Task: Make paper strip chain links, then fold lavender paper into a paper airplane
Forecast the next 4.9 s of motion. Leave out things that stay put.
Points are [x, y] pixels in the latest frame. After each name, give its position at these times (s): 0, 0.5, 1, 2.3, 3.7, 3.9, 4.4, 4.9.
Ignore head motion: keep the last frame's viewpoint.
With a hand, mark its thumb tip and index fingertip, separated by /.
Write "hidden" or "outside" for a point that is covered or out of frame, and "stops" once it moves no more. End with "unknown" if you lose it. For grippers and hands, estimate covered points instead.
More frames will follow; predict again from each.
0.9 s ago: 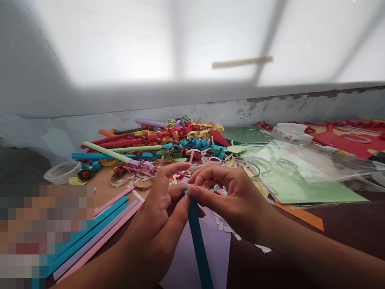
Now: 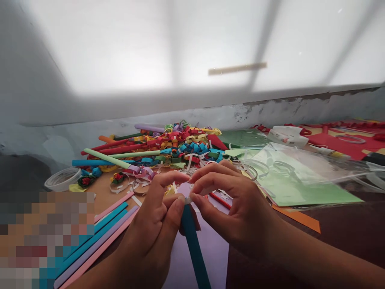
blue paper strip: [195, 245] [199, 242] [192, 246] [192, 244] [189, 233] [188, 237] [195, 235] [193, 238]
left hand: [186, 196]/[187, 182] [186, 195]/[187, 217] [186, 200]/[186, 225] [190, 196]/[192, 212] [195, 192]/[194, 196] [193, 192]/[193, 197] [200, 203]/[198, 201] [187, 195]/[189, 212]
right hand: [192, 196]/[192, 202] [191, 195]/[195, 197] [193, 200]/[195, 209] [183, 198]/[193, 203] [187, 192]/[188, 195] [189, 193]/[190, 197] [190, 190]/[190, 195] [187, 193]/[187, 199]

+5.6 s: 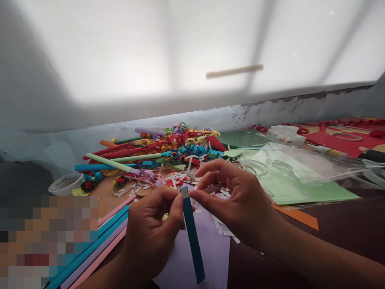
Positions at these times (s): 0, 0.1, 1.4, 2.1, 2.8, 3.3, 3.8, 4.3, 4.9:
blue paper strip: [192, 234] [193, 233] [200, 203] [176, 190] [181, 199] [183, 204] [183, 202] [184, 201] [200, 218]
scissors with red and yellow handles: hidden hidden [209, 180] [209, 172] [221, 152] [226, 153] [223, 160] [201, 200] [198, 198]
thin white tape roll: hidden hidden [179, 169] [153, 154] [168, 163] [172, 166] [168, 164] [163, 160] [178, 167]
left hand: [185, 194]/[189, 207] [184, 193]/[189, 207] [180, 175]/[176, 181] [152, 164]/[153, 169] [163, 168]/[160, 176] [170, 172]/[165, 179] [164, 170]/[166, 175] [160, 171]/[162, 181] [177, 182]/[180, 193]
right hand: [190, 190]/[194, 180] [190, 193]/[196, 178] [218, 199]/[221, 185] [212, 180]/[216, 172] [206, 168]/[213, 162] [215, 154]/[208, 173] [208, 166]/[215, 185] [187, 221]/[215, 222] [180, 228]/[212, 222]

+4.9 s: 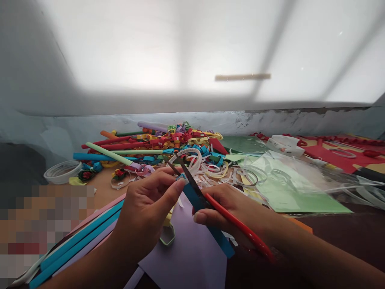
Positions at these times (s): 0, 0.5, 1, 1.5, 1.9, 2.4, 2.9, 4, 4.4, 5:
blue paper strip: [206, 217] [205, 219] [188, 213] [177, 235] [195, 233] [200, 227] [202, 226] [209, 229] [207, 223] [208, 230]
scissors with red and yellow handles: [203, 197] [206, 190] [226, 164] [233, 172] [242, 182] stops
thin white tape roll: [187, 164] [180, 157] [171, 158] [199, 176] [206, 192] [215, 213] stops
left hand: [185, 179]/[187, 190] [182, 177]/[182, 186] [175, 168]/[172, 174] [186, 183]/[191, 193] [195, 183]/[192, 193] [204, 196]/[196, 189] [205, 201]/[201, 196] [204, 193]/[201, 192] [203, 188]/[199, 186] [204, 197]/[206, 190]
right hand: [186, 224]/[216, 221] [190, 211]/[216, 213] [211, 176]/[225, 179] [208, 184]/[201, 184] [196, 185]/[203, 193] [198, 191]/[189, 189] [197, 193]/[189, 192] [198, 191]/[195, 191] [205, 178]/[202, 178] [198, 193]/[189, 191]

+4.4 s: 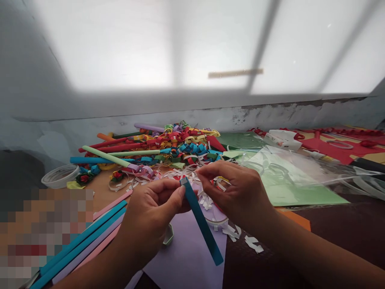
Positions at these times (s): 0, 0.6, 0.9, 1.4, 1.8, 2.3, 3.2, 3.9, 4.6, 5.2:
blue paper strip: [202, 221] [203, 228] [205, 230] [205, 231] [198, 227] [192, 201] [208, 172] [212, 219] [188, 193] [199, 196]
yellow and green paper chain: [168, 232] [168, 232] [168, 232] [168, 232] [168, 232] [168, 232] [168, 208] [174, 182] [181, 211] [193, 216]
left hand: [197, 187]/[194, 185] [198, 196]/[201, 188] [201, 199]/[201, 188] [198, 200]/[200, 193] [202, 195]/[197, 194] [182, 174]/[173, 175] [159, 230]/[155, 239] [173, 175]/[169, 193] [190, 189]/[188, 193] [189, 196]/[198, 215]
right hand: [200, 176]/[196, 177] [192, 192]/[184, 191] [192, 191]/[186, 193] [193, 190]/[186, 195] [200, 174]/[199, 183] [186, 194]/[186, 177] [200, 175]/[201, 175] [200, 226]/[195, 223] [190, 209]/[182, 211] [206, 184]/[212, 205]

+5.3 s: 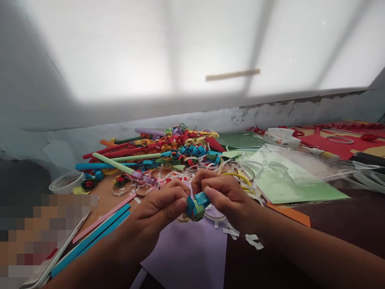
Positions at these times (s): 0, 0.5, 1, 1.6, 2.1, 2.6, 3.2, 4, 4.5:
blue paper strip: [197, 202] [196, 208] [195, 206] [195, 196] [186, 188] [190, 195] [187, 197] [173, 172] [178, 183]
thin white tape roll: [214, 206] [214, 206] [214, 206] [214, 206] [214, 206] [214, 206] [214, 206] [204, 180] [200, 200]
yellow and green paper chain: [192, 212] [194, 218] [193, 217] [190, 191] [188, 186] [190, 185] [188, 188] [177, 191] [174, 196]
left hand: [189, 197]/[192, 220] [194, 204]/[184, 222] [193, 202]/[184, 220] [186, 193]/[188, 207] [187, 188]/[180, 203] [190, 196]/[194, 209] [190, 200]/[197, 206] [174, 178]/[177, 183] [194, 194]/[199, 190]
right hand: [201, 191]/[214, 210] [200, 206]/[210, 218] [197, 204]/[208, 216] [190, 204]/[187, 205] [188, 194]/[190, 195] [189, 194]/[191, 201] [188, 196]/[191, 204] [205, 176]/[195, 176] [189, 192]/[186, 175]

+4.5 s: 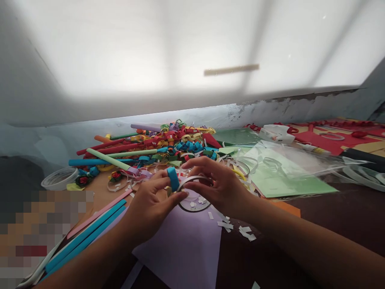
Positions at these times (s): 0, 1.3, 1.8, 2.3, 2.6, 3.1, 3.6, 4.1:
blue paper strip: [173, 178] [181, 175] [184, 179] [184, 179] [183, 181] [179, 178] [184, 174] [187, 170]
thin white tape roll: [194, 194] [200, 203] [197, 207] [196, 207] [197, 208] [192, 203] [195, 193] [196, 192]
yellow and green paper chain: [169, 191] [174, 191] [175, 198] [175, 198] [175, 199] [172, 198] [173, 192] hidden
left hand: [189, 189]/[194, 185] [176, 184]/[180, 187] [181, 186]/[180, 192] [181, 186]/[180, 192] [180, 186]/[183, 192] [177, 181]/[181, 189] [178, 188]/[184, 173] [177, 194]/[186, 171]
right hand: [183, 187]/[181, 171] [183, 184]/[188, 182] [180, 192]/[183, 192] [182, 191]/[177, 189] [180, 193]/[181, 195] [178, 192]/[177, 185] [182, 181]/[183, 180] [185, 182]/[188, 178]

